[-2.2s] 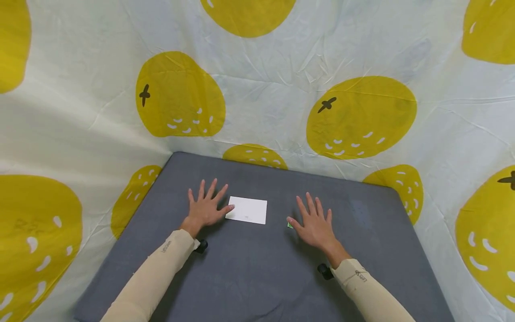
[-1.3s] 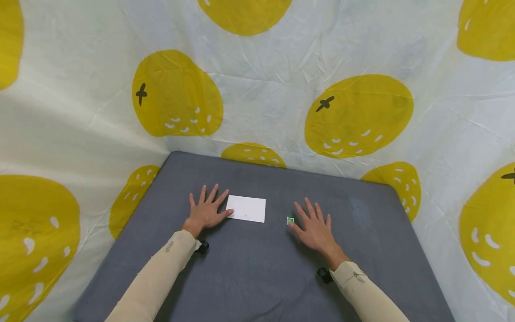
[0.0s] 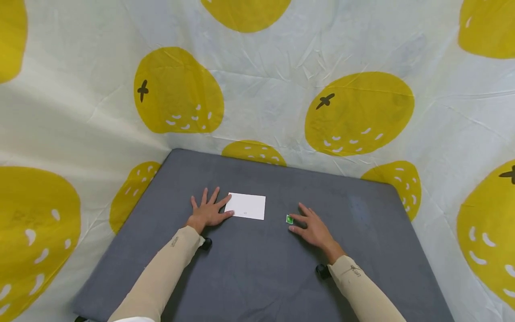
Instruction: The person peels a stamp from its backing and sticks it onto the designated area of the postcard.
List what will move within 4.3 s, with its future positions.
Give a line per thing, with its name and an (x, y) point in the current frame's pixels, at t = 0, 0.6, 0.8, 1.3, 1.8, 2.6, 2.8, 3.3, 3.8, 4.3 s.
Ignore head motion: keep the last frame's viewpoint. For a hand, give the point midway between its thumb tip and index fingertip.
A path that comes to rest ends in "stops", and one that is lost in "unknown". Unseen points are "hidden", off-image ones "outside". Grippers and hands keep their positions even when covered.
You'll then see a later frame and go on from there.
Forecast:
green postage stamp: (290, 219) (290, 219) (290, 219) (290, 219) (289, 219) (289, 218) (288, 215) (289, 206) (291, 200) (289, 198)
right hand: (296, 222) (294, 222) (294, 223) (295, 222) (295, 223) (295, 221) (295, 219) (295, 208) (297, 202) (296, 195)

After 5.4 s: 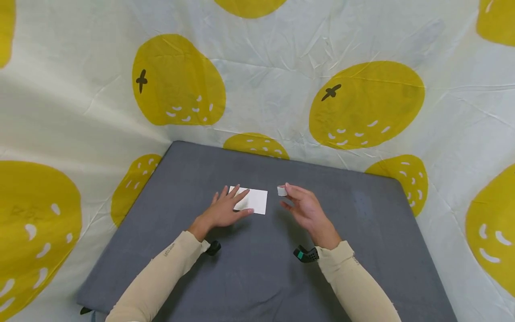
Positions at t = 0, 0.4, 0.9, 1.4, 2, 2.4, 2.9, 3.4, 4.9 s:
green postage stamp: (282, 191) (280, 190) (277, 190) (274, 191) (273, 192) (274, 193) (273, 194) (272, 193) (270, 198)
right hand: (290, 187) (287, 186) (285, 187) (282, 187) (281, 186) (282, 186) (282, 187) (279, 195) (278, 200)

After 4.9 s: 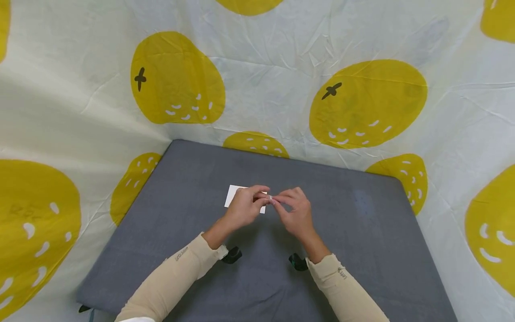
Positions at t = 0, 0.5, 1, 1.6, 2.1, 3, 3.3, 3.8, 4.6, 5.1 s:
green postage stamp: (269, 198) (269, 199) (272, 198) (272, 200) (274, 194) (275, 194) (276, 194) (275, 195) (259, 190) (258, 189)
small white stamp backing paper: hidden hidden hidden hidden hidden (278, 192) (278, 193) (282, 193) (309, 196) (323, 201)
left hand: (276, 196) (274, 195) (278, 197) (279, 198) (279, 194) (280, 194) (280, 196) (277, 197) (262, 194) (259, 194)
right hand: (276, 200) (276, 204) (279, 201) (279, 201) (281, 199) (283, 198) (285, 198) (292, 197) (321, 200) (335, 200)

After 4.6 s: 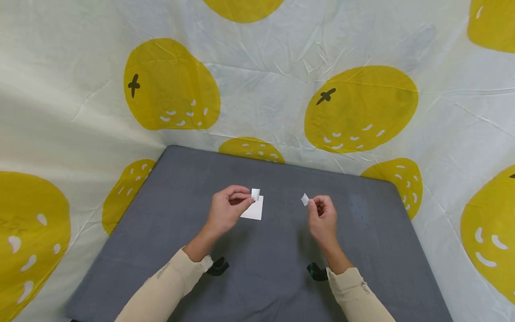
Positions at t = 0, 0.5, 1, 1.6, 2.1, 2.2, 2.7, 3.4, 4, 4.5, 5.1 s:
green postage stamp: (255, 194) (253, 193) (256, 194) (267, 200) (273, 202) (274, 202) (273, 205) (274, 205) (272, 205) stops
small white stamp backing paper: (305, 199) (319, 204) (318, 226) stops
left hand: (257, 198) (255, 198) (258, 199) (269, 202) (276, 204) stops
right hand: (317, 203) (331, 203) (327, 200) (292, 205) (282, 206) (281, 206) (281, 208) (281, 210) (281, 205) (279, 209) (277, 208)

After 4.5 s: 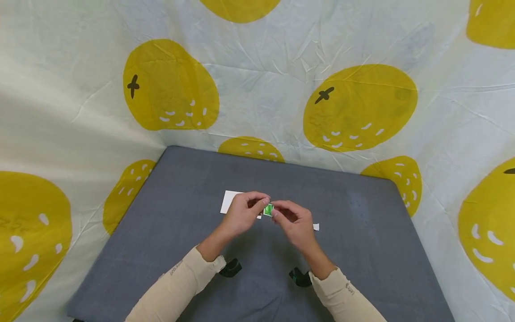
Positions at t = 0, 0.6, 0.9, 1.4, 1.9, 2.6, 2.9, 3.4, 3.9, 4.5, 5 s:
green postage stamp: (268, 209) (268, 209) (266, 209) (265, 209) (266, 209) (270, 209) (272, 209) (272, 208) (272, 207) (269, 201) (267, 199)
left hand: (275, 202) (274, 206) (272, 207) (269, 204) (265, 201) (245, 199) (237, 199) (230, 200) stops
right hand: (277, 211) (275, 209) (274, 209) (272, 208) (272, 208) (276, 208) (277, 208) (277, 207) (277, 206) (274, 201) (271, 199)

